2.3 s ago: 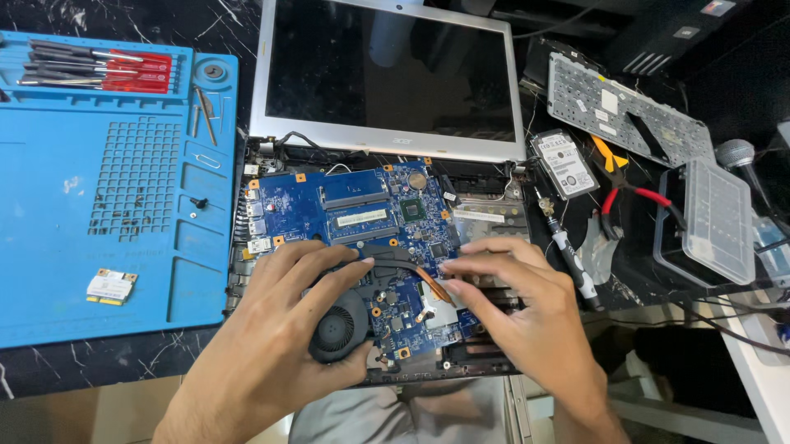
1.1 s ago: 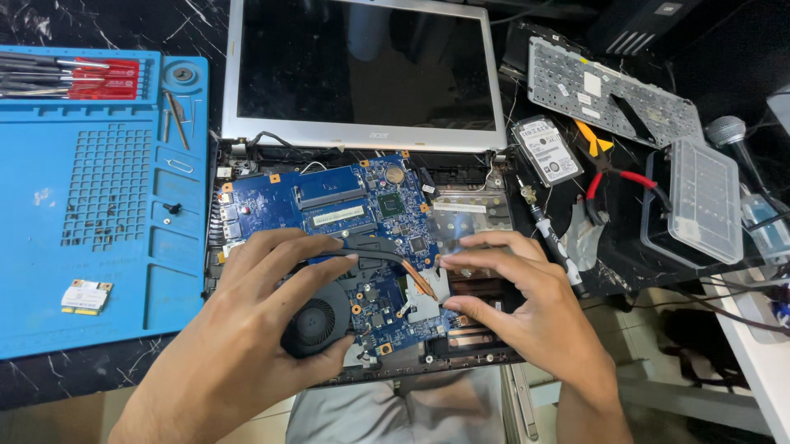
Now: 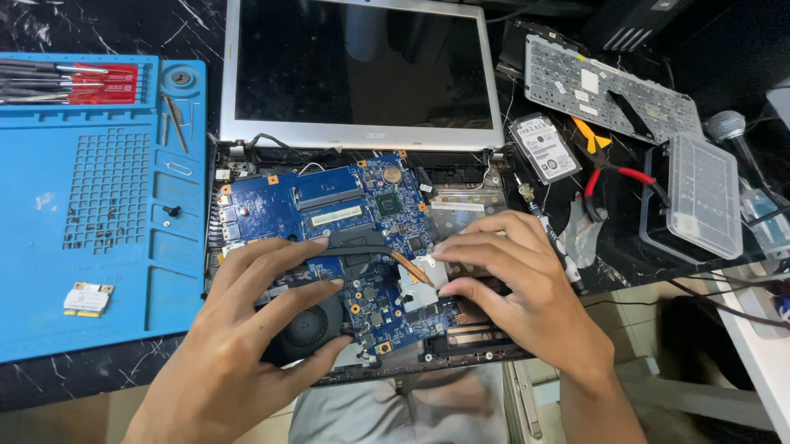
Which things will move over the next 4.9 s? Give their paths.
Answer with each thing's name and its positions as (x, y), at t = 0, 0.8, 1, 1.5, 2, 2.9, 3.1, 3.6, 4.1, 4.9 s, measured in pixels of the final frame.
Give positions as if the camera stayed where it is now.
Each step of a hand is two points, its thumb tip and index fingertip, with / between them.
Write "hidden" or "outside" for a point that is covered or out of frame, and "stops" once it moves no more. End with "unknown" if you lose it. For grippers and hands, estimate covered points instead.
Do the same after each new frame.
left hand: (349, 352)/(342, 294) (350, 360)/(335, 275) (350, 357)/(331, 272) (353, 350)/(338, 288) (358, 349)/(366, 335) (370, 339)/(356, 328) (365, 340)/(360, 322) (364, 332)/(354, 328) (361, 329)/(355, 322) (353, 326)/(351, 331)
right hand: (441, 297)/(440, 262) (443, 307)/(436, 263) (443, 307)/(436, 263) (445, 307)/(438, 263) (442, 306)/(440, 276) (375, 352)/(376, 334) (368, 364)/(377, 331) (376, 368)/(377, 335) (380, 366)/(377, 326) (387, 358)/(379, 326)

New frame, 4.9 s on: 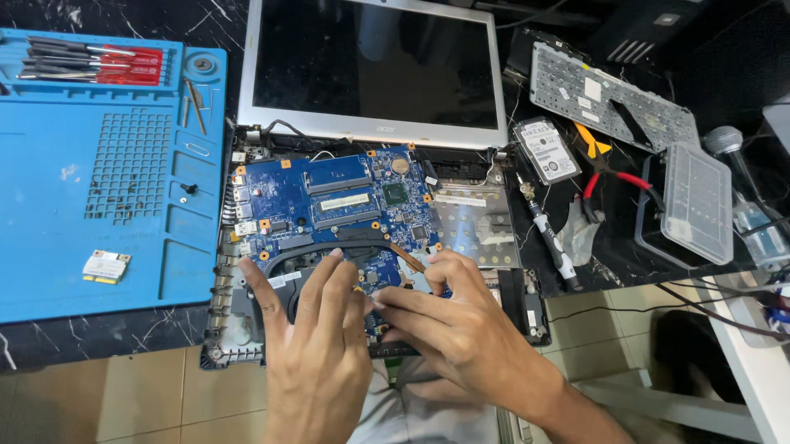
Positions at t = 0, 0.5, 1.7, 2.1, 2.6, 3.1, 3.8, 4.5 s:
laptop cooling fan with copper heat pipe: (347, 250) (348, 250) (347, 269) (347, 269) (340, 274) (344, 260) (356, 234) (369, 222)
left hand: (358, 303)/(356, 308) (369, 302)/(360, 304) (364, 352)/(338, 256) (344, 355)/(317, 237) (340, 339)/(311, 230) (351, 331)/(315, 216) (294, 230)/(351, 219) (269, 162)/(352, 194)
right hand: (388, 336)/(383, 305) (389, 337)/(384, 304) (420, 323)/(425, 255) (425, 316)/(428, 247) (426, 315)/(425, 243) (449, 297)/(435, 244) (475, 198)/(429, 209) (492, 199)/(462, 206)

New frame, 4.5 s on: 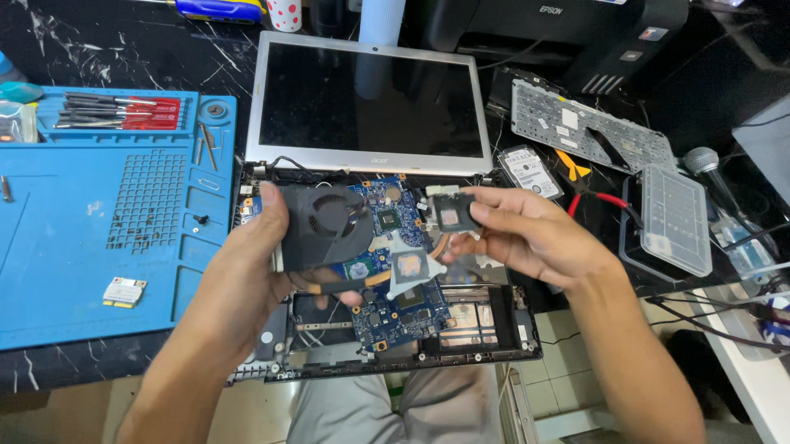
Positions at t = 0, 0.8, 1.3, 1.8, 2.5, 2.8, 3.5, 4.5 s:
laptop cooling fan with copper heat pipe: (362, 242) (422, 152) (420, 158) (416, 161) (418, 158) (436, 138) (517, 78) (508, 86)
blue laptop motherboard: (358, 263) (350, 252) (349, 253) (348, 253) (351, 249) (353, 239) (336, 145) (314, 175)
left hand: (273, 192)/(346, 218) (360, 336)/(346, 186) (325, 326)/(344, 190) (338, 329)/(349, 191) (335, 316)/(356, 185) (330, 303)/(350, 171) (322, 197)/(348, 103) (226, 228)/(406, 193)
right hand: (472, 218)/(446, 226) (527, 177)/(536, 185) (523, 183)/(529, 188) (519, 184)/(521, 189) (521, 184)/(518, 186) (541, 173)/(545, 179) (606, 151)/(611, 161) (598, 156)/(587, 154)

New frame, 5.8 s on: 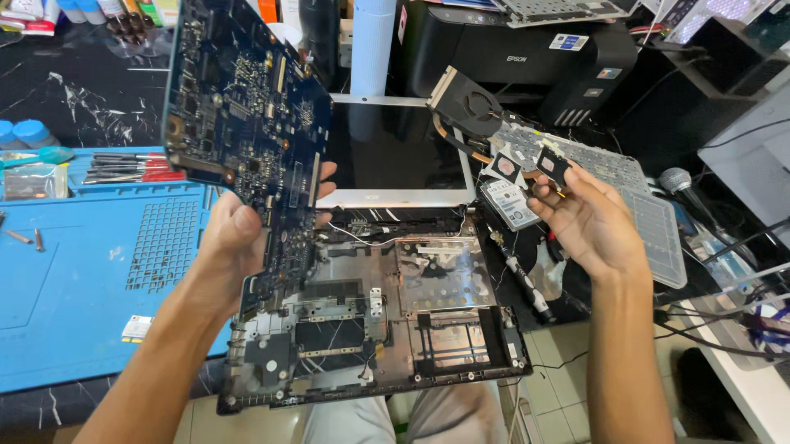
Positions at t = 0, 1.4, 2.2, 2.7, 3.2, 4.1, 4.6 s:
laptop cooling fan with copper heat pipe: (484, 130) (457, 155) (412, 208) (416, 202) (412, 203) (394, 237) (411, 231)
blue laptop motherboard: (259, 154) (358, 281) (358, 283) (356, 285) (355, 285) (361, 292) (361, 292)
left hand: (260, 226)/(312, 168) (338, 342)/(367, 214) (339, 348)/(356, 242) (337, 348)/(356, 226) (340, 346)/(352, 224) (372, 305)/(346, 176) (389, 278)/(376, 174)
right hand: (566, 182)/(568, 189) (544, 195)/(543, 195) (519, 223)/(491, 225) (522, 221)/(495, 212) (515, 222)/(490, 213) (495, 240)/(468, 231) (509, 240)/(483, 239)

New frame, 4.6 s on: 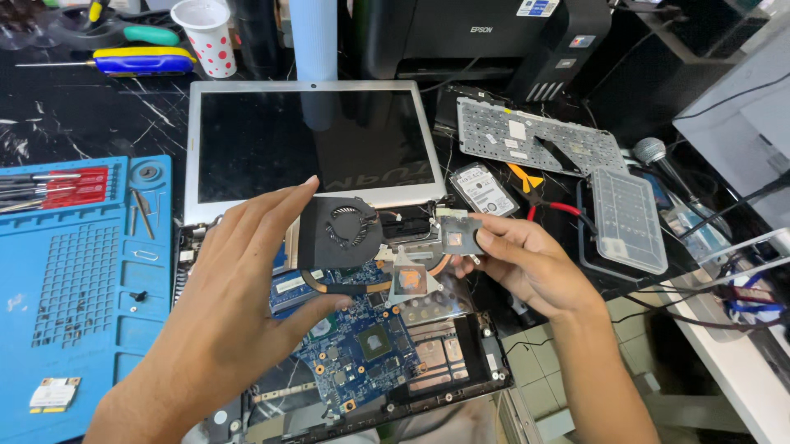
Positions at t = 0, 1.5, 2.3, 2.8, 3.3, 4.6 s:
laptop cooling fan with copper heat pipe: (368, 247) outside outside outside outside outside
left hand: (344, 308)/(315, 189) outside outside outside outside outside
right hand: (479, 245)/(451, 243) (158, 376)/(182, 360) (6, 321)/(9, 325) outside outside outside

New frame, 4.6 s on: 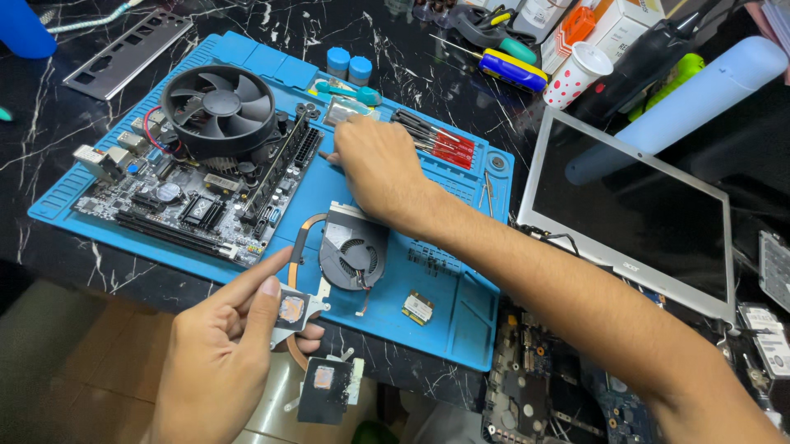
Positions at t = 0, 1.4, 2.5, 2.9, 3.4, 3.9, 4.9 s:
laptop cooling fan with copper heat pipe: (328, 281) (358, 239) (375, 239) (379, 241) (396, 230) (396, 230) (388, 217)
small metal soldering tip: (327, 155) (351, 146) stops
left hand: (276, 289)/(296, 254) (313, 243)/(333, 219) (330, 271)/(334, 225) (329, 271)/(336, 238) (441, 259)/(365, 179) (418, 246)/(361, 193) (412, 226)/(358, 184)
right hand: (333, 164)/(359, 171) (360, 162)/(381, 161) (377, 156)/(392, 157) (385, 166)/(390, 162) (401, 176)/(400, 165) (496, 228)/(502, 227) (520, 319)/(478, 278)

